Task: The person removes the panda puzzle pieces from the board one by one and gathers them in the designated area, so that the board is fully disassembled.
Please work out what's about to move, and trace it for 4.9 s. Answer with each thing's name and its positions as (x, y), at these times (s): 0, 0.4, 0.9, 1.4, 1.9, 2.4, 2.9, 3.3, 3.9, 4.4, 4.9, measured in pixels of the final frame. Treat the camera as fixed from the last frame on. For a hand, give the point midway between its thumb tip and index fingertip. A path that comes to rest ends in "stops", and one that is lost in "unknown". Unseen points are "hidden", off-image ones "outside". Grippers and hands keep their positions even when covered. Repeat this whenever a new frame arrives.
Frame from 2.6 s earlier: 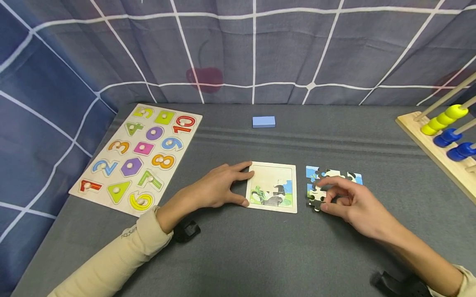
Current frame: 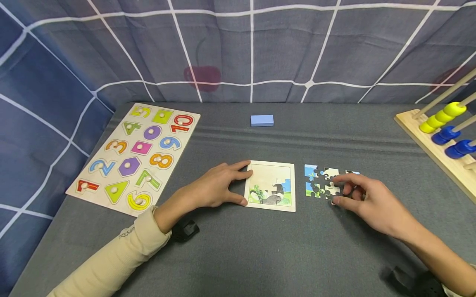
blue and black panda edge puzzle piece: (283, 186) (283, 186) (283, 186) (284, 186) (284, 186) (283, 185) (282, 185) (282, 185) (286, 183) (309, 189) (339, 195)
right hand: (333, 191) (312, 188) (282, 185) (279, 189) (278, 190) (278, 190) (280, 186) (281, 187) (287, 184) (310, 189) (341, 194)

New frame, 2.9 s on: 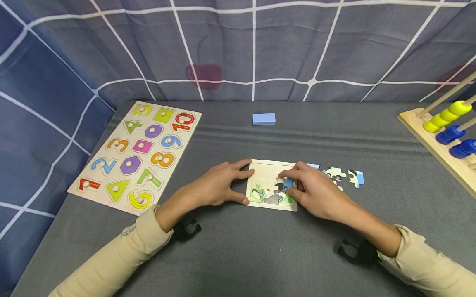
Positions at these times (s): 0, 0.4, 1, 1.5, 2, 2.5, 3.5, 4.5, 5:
blue and black panda edge puzzle piece: (284, 185) (284, 184) (288, 183) (312, 189) (342, 195) (360, 197) stops
right hand: (282, 186) (283, 186) (289, 183) (312, 189) (344, 194) (364, 197) (361, 198) (349, 193) (295, 195)

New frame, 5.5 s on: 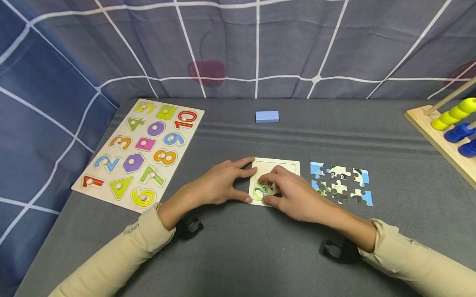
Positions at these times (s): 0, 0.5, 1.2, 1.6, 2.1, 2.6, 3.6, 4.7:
green bamboo corner puzzle piece: (260, 193) (260, 193) (261, 192) (261, 193) (261, 193) (267, 194) (312, 210) (319, 209)
right hand: (259, 193) (258, 196) (260, 196) (261, 193) (262, 192) (271, 193) (313, 207) (317, 210)

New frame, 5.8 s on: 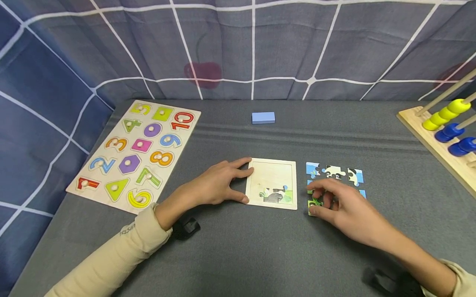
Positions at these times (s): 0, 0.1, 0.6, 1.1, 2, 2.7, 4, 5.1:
black panda body puzzle piece: (273, 196) (273, 196) (273, 196) (272, 196) (271, 197) (271, 197) (299, 199) (337, 213)
right hand: (306, 203) (300, 203) (276, 201) (275, 200) (278, 199) (278, 196) (307, 197) (343, 210)

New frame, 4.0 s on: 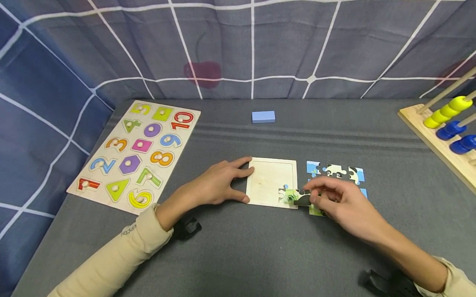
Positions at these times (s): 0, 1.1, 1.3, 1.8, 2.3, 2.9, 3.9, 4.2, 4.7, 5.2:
black panda body puzzle piece: (300, 199) (337, 212) stops
green grass corner puzzle piece with blue tab: (285, 195) (285, 195) (285, 195) (285, 195) (285, 195) (285, 195) (286, 195) (286, 195) (287, 197) (288, 210)
right hand: (308, 196) (344, 209) (343, 212) (340, 214) (341, 214) (332, 210) (283, 199) stops

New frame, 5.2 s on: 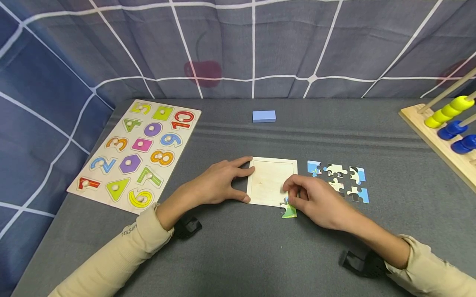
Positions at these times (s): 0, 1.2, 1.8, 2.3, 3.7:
green grass corner puzzle piece with blue tab: (289, 210) (289, 201) (301, 202) (318, 207) (364, 216)
right hand: (286, 199) (285, 201) (301, 202) (318, 205) (364, 207)

